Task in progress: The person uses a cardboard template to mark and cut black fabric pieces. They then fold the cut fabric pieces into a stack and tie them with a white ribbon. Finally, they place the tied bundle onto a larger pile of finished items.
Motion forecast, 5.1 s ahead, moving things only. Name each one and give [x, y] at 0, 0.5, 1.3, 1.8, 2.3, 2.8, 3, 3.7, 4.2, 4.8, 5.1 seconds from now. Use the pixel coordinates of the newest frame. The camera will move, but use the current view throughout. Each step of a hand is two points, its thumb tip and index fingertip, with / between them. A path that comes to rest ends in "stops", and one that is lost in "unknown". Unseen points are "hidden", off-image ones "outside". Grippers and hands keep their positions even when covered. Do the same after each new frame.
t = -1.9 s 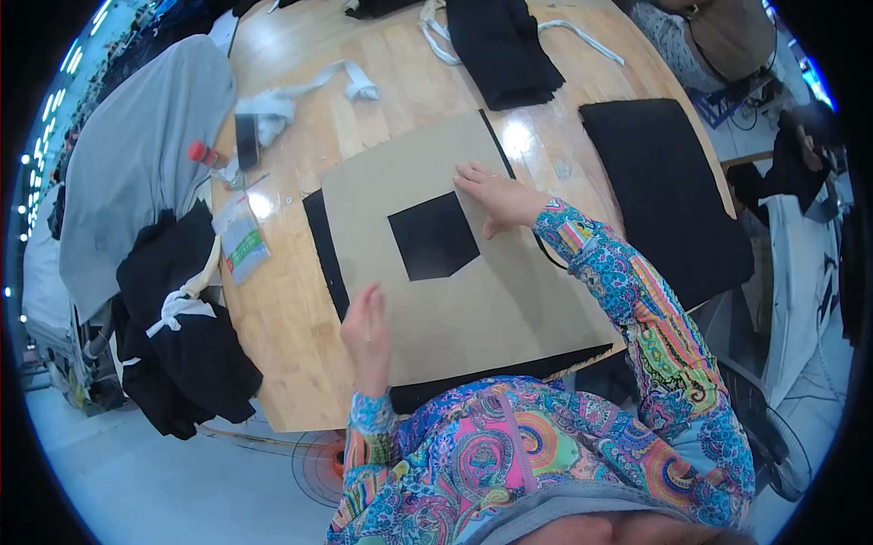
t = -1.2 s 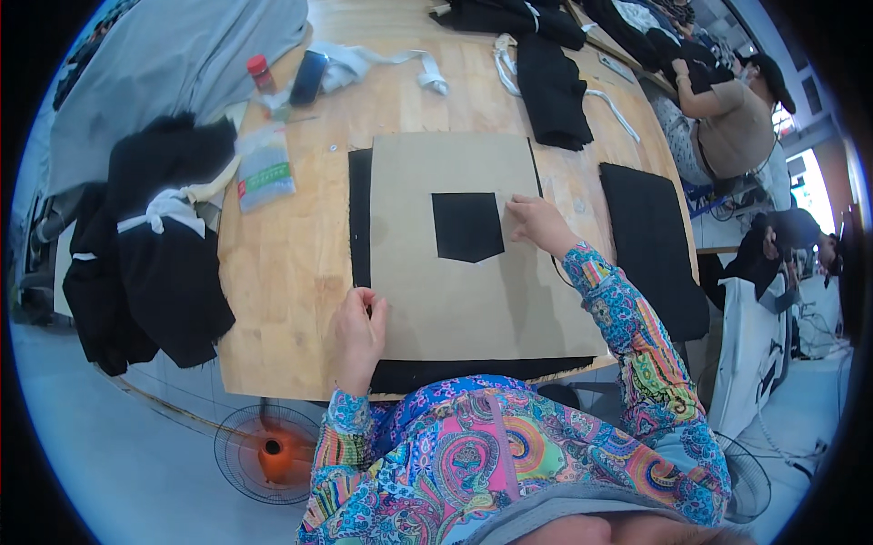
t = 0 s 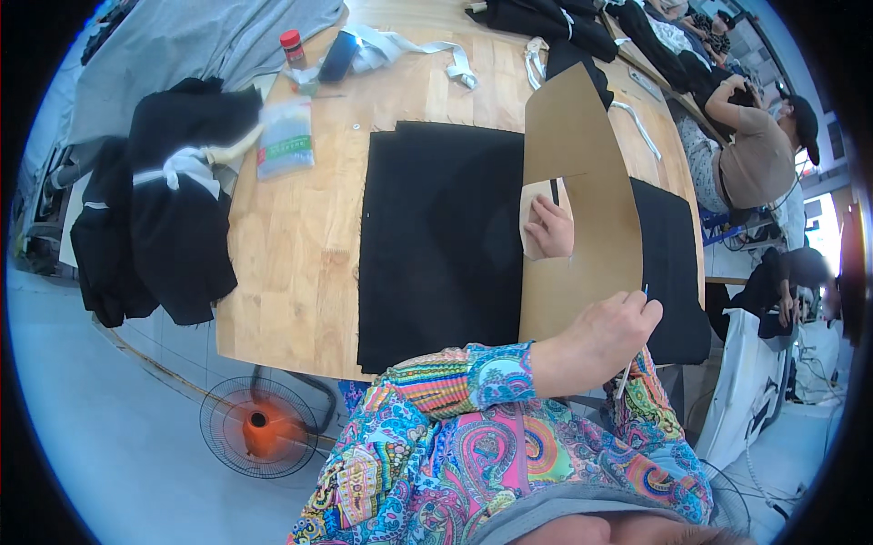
cardboard template with pocket cutout: [587, 259] [336, 223] [275, 217] [275, 217] [275, 217] [275, 217] [275, 217] [275, 217] [275, 217] [295, 220] [306, 214]
thin marking pen: [632, 347] [196, 340] [417, 337] [444, 310] [470, 287] [508, 216] [534, 166] [637, 272] [602, 335] [213, 283] [217, 283]
black fabric panel: [457, 252] [457, 252] [465, 266] [483, 255] [498, 249] [623, 274] [629, 259] [681, 247] [650, 281] [666, 269] [666, 269]
left hand: [624, 333]/[642, 319] [213, 306]/[201, 314] [424, 332]/[428, 328] [465, 298]/[462, 297] [477, 284]/[484, 274] [475, 225]/[485, 222] [572, 139]/[575, 135] [646, 269]/[650, 268] [609, 341]/[612, 330] [230, 269]/[207, 270] [229, 263]/[215, 266]
right hand: [525, 228]/[534, 200] [565, 304]/[575, 288] [534, 324]/[538, 322] [538, 285]/[546, 280] [533, 280]/[540, 275] [690, 314]/[702, 291] [728, 264]/[728, 253] [739, 304]/[738, 298] [690, 360]/[692, 351] [503, 339]/[500, 294] [500, 337]/[499, 294]

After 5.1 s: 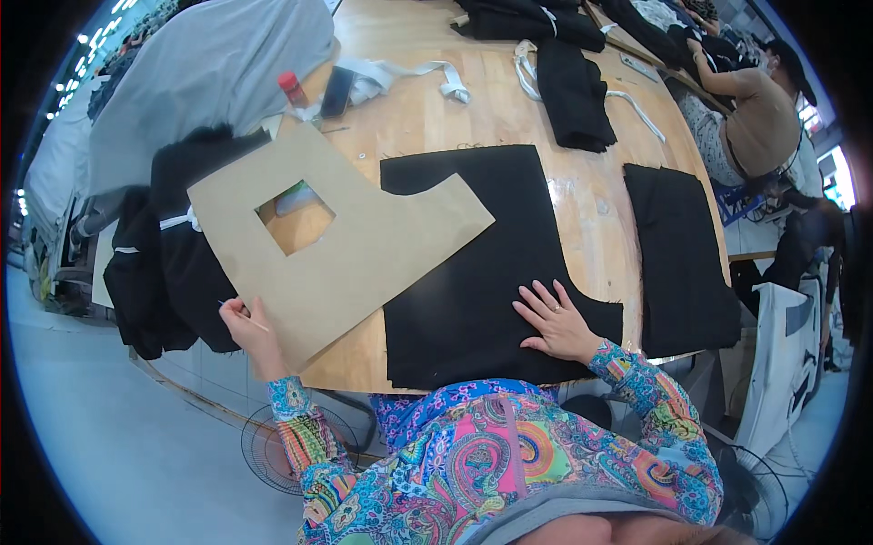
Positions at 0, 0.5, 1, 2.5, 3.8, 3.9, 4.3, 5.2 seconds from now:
cardboard template with pocket cutout: [325, 245] [293, 205] [492, 283] [492, 294] [500, 291] [500, 291] [493, 291] [485, 291]
thin marking pen: [245, 317] [178, 391] [366, 315] [380, 319] [391, 384] [392, 387] [388, 388] [393, 405]
left hand: [255, 299]/[241, 302] [163, 312]/[148, 327] [387, 298]/[372, 293] [395, 307]/[384, 300] [405, 370]/[390, 368] [405, 374]/[391, 373] [401, 377]/[390, 378] [399, 387]/[388, 390]
right hand: [521, 345]/[516, 303] [540, 288]/[544, 246] [670, 221]/[667, 205] unknown

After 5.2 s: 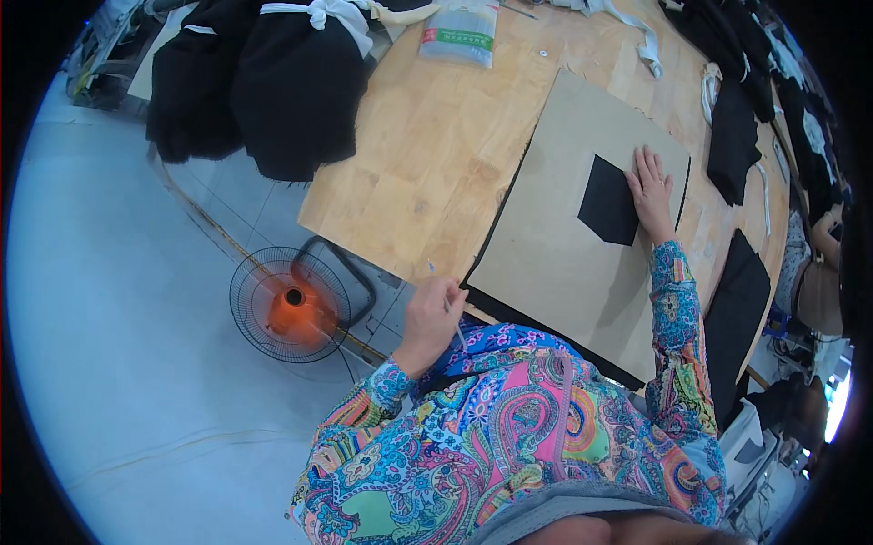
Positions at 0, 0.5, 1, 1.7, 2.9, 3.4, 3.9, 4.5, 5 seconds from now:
thin marking pen: [449, 308] [455, 291] [459, 291] [456, 290] [477, 272] [553, 204] [583, 158] [601, 163] [599, 166]
left hand: [464, 293]/[453, 291] [472, 284]/[460, 282] [470, 283]/[460, 283] [468, 281]/[459, 283] [495, 271]/[491, 262] [542, 231]/[556, 196] [592, 182]/[588, 171] [617, 179]/[612, 174] [614, 178]/[610, 172]

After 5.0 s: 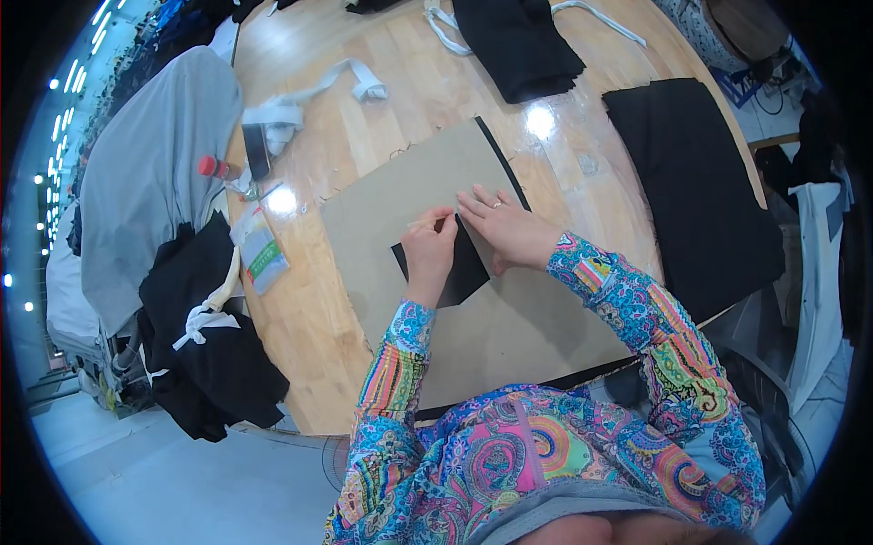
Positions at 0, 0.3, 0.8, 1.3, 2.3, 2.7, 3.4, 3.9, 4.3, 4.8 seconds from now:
thin marking pen: [430, 222] [432, 223] [362, 260] [369, 258] [370, 259] [370, 257] [394, 317] [367, 256] [390, 303] [424, 318]
left hand: [450, 216]/[446, 212] [450, 215]/[447, 212] [384, 249]/[382, 248] [389, 247]/[387, 247] [389, 248]/[387, 248] [388, 248]/[386, 248] [412, 305]/[410, 302] [386, 246]/[385, 246] [410, 291]/[406, 289] [442, 305]/[441, 304]

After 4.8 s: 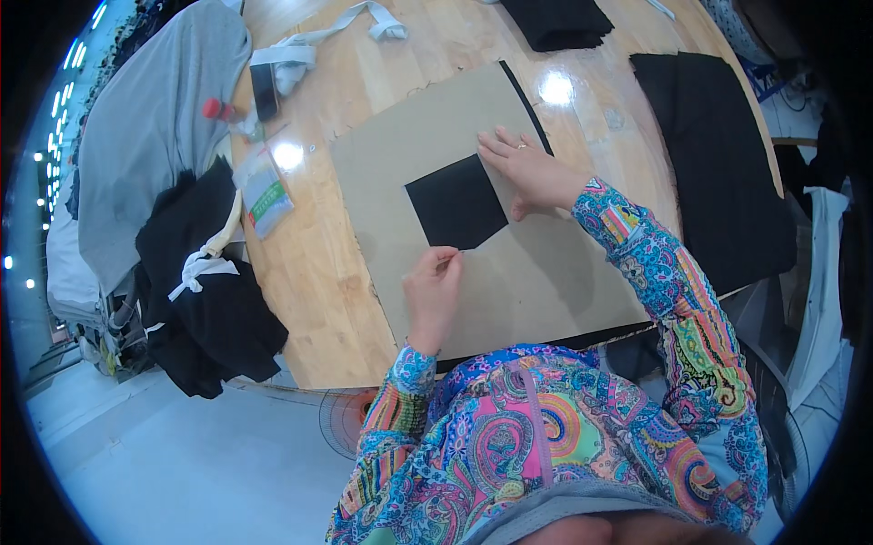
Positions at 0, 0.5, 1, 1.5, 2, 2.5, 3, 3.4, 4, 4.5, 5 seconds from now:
thin marking pen: [434, 267] [442, 264] [408, 269] [463, 252] [479, 240] [449, 263] [449, 254] [447, 167] [448, 166] [476, 223] [447, 171]
left hand: [454, 255]/[452, 253] [465, 253]/[463, 251] [429, 257]/[426, 254] [486, 240]/[485, 238] [501, 228]/[499, 225] [468, 254]/[467, 250] [468, 239]/[466, 237] [466, 157]/[464, 155] [469, 156]/[465, 155] [494, 219]/[493, 216] [468, 162]/[464, 161]

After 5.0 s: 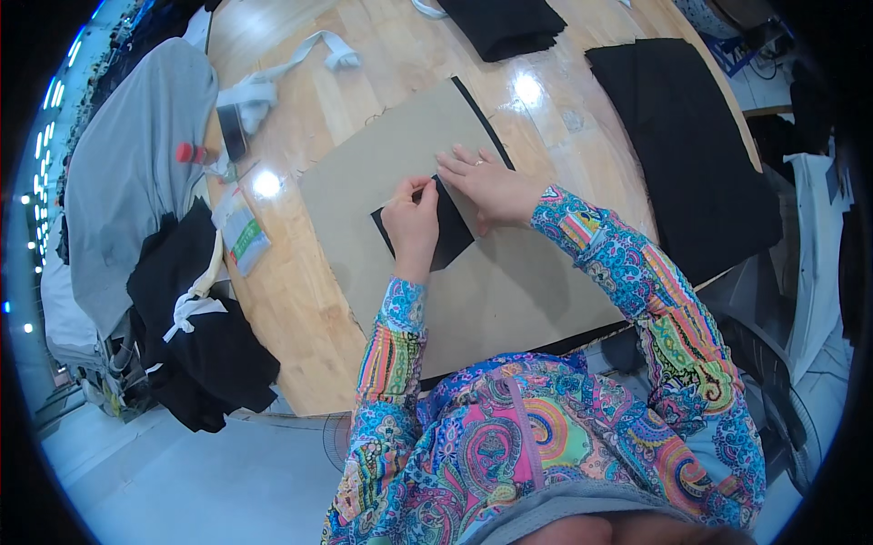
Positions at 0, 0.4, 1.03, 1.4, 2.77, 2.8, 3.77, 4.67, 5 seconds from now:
cardboard template with pocket cutout: [447, 275] [447, 275] [447, 275] [446, 281] [451, 285] [453, 285] [233, 328] [236, 337] [236, 337]
thin marking pen: [411, 195] [425, 212] [355, 334] [357, 335] [365, 363] [365, 363] [268, 420] [403, 364] [373, 331]
black fabric panel: [449, 238] [449, 238] [449, 238] [449, 238] [449, 238] [449, 238] [449, 238] [448, 251] [520, 249]
left hand: [429, 184]/[427, 183] [444, 201]/[441, 199] [355, 309]/[351, 303] [357, 312]/[355, 306] [379, 330]/[360, 333] [380, 332]/[361, 335] [251, 406]/[250, 407] [425, 348]/[420, 353] [389, 353]/[389, 358]
right hand: [488, 232]/[442, 170] [489, 232]/[442, 170] [487, 222]/[448, 166] [524, 215]/[537, 172] [533, 218]/[539, 178] [534, 216]/[541, 177] [526, 335]/[522, 322] [531, 322]/[519, 304] [668, 259]/[672, 238]

